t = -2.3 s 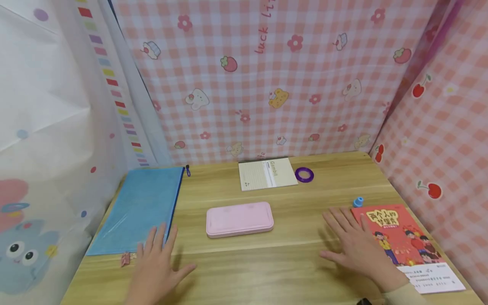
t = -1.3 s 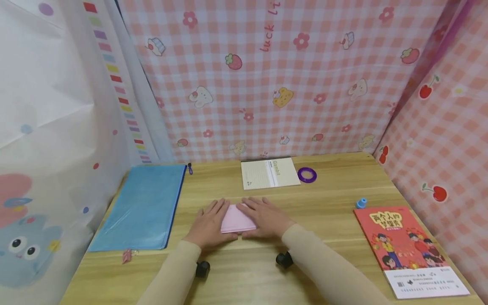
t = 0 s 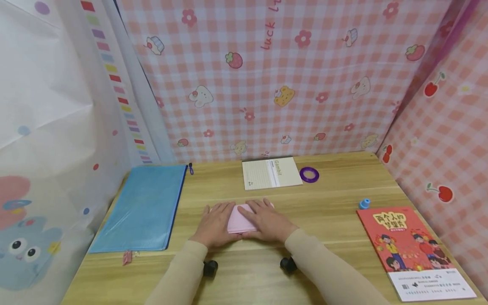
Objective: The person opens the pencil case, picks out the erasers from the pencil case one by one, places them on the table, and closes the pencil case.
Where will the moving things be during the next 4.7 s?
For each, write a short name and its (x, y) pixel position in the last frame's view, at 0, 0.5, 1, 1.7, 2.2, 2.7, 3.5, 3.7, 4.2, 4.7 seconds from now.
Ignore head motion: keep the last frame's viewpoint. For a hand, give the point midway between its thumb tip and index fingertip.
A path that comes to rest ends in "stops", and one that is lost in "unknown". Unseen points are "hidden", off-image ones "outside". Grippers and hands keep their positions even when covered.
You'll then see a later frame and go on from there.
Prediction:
pink pencil case: (241, 219) (241, 219) (241, 219) (243, 219) (243, 214) (242, 210) (233, 214) stops
left hand: (239, 215) (238, 216) (226, 217) (218, 223) (216, 221) (215, 220) (208, 228) (207, 230) (211, 224) (212, 225)
right hand: (239, 217) (239, 217) (250, 216) (269, 202) (269, 188) (270, 188) (260, 193) (259, 194) (264, 205) (252, 214)

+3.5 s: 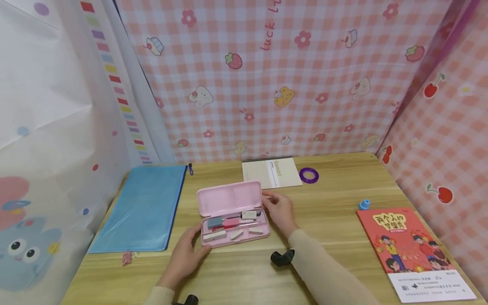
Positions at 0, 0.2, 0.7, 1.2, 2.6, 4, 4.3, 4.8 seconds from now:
white rectangular eraser: (249, 214) (249, 214) (249, 214) (249, 214) (246, 217) (305, 202) stops
right hand: (260, 194) (258, 195) (263, 205) (252, 214) (251, 213) (301, 200) stops

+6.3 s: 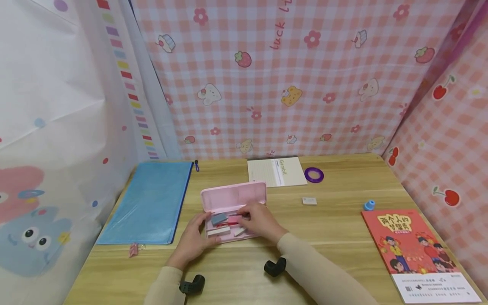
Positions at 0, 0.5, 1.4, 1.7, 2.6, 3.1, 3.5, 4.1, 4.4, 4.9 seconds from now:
pink eraser: (235, 219) (235, 220) (294, 215) (299, 214) stops
right hand: (237, 215) (236, 216) (292, 211) (297, 208) (298, 210) (298, 210) (298, 209) (254, 208) (228, 214) (221, 214)

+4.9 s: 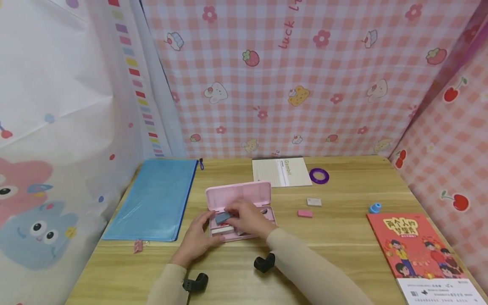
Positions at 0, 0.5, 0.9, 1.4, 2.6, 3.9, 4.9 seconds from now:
blue-gray eraser: (223, 217) (223, 218) (223, 217) (224, 216) (322, 218) (317, 224) (317, 224)
right hand: (225, 213) (225, 215) (225, 214) (226, 211) (321, 211) (312, 221) (312, 219)

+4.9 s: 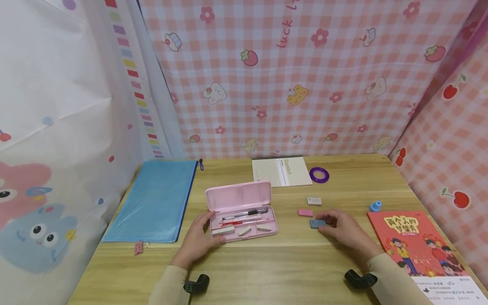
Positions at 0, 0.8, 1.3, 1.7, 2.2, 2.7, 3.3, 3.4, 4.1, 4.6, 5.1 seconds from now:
long white eraser: (223, 230) (223, 230) (223, 232) (223, 232) (241, 231) (323, 215) (334, 215) stops
left hand: (221, 220) (221, 226) (222, 231) stops
right hand: (313, 218) (250, 221) (229, 227) (228, 228) (247, 227) (322, 213) (334, 209) (334, 208) (332, 208) stops

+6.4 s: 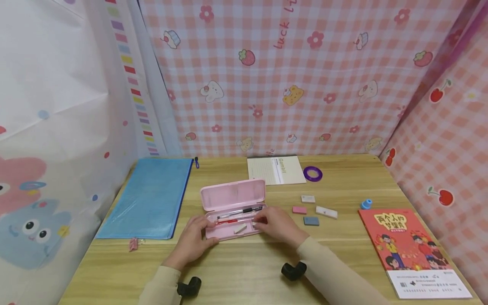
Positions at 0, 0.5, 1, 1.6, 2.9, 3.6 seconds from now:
small thin white eraser: (258, 225) (259, 220) (330, 216) (339, 226) (339, 224) hidden
right hand: (252, 221) (255, 218) (322, 213) (331, 219) (328, 220) (306, 209)

